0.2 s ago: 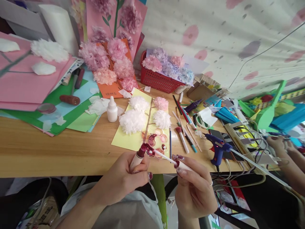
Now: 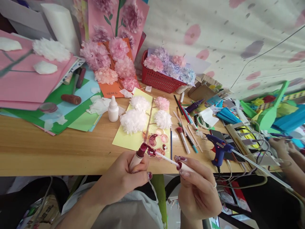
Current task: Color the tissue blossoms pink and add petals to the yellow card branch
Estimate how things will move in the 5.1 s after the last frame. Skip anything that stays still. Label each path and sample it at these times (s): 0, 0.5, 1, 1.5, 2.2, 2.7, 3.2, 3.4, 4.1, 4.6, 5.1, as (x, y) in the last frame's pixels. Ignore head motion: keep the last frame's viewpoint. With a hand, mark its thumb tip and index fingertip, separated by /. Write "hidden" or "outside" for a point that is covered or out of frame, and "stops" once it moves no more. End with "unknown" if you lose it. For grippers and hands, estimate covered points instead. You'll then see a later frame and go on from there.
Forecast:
white lip gloss tube with dark red neck: (137, 159) (140, 160) (138, 160) (141, 168) (140, 167) (140, 166) (141, 164) (138, 162) (133, 159) (136, 156) (136, 156)
white lip gloss applicator wand: (177, 165) (168, 157) (183, 158) (194, 159) (187, 160) (184, 155) (180, 152) (181, 151) (179, 153) (174, 154) (173, 154)
left hand: (151, 175)/(130, 172) (141, 161)/(136, 168) (139, 162)/(130, 169) (137, 174)/(130, 176) (138, 170)/(146, 172) (131, 160)/(131, 172) (131, 157)/(132, 169) (137, 155)/(134, 167) (129, 154)/(135, 161) (126, 152)/(142, 144) (125, 152)/(142, 144)
right hand: (183, 170)/(180, 172) (178, 151)/(166, 155) (192, 152)/(180, 157) (214, 158)/(201, 154) (200, 159)/(189, 156) (191, 145)/(185, 154) (187, 139)/(180, 149) (188, 138)/(181, 147) (182, 156)/(179, 153) (177, 157)/(175, 155) (175, 156)/(173, 154)

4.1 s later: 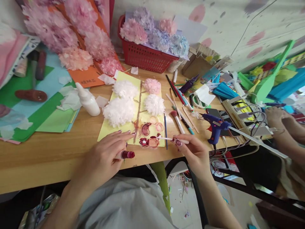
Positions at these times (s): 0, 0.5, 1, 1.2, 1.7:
white lip gloss tube with dark red neck: (123, 155) (127, 150) (127, 150) (127, 150) (132, 157)
white lip gloss applicator wand: (173, 139) (168, 141) stops
left hand: (117, 150)/(126, 155) (115, 148)/(132, 136) (113, 148)/(132, 136) (114, 147)/(132, 136) (127, 146)/(131, 155)
right hand: (177, 142)/(174, 139) (172, 143)/(169, 142) stops

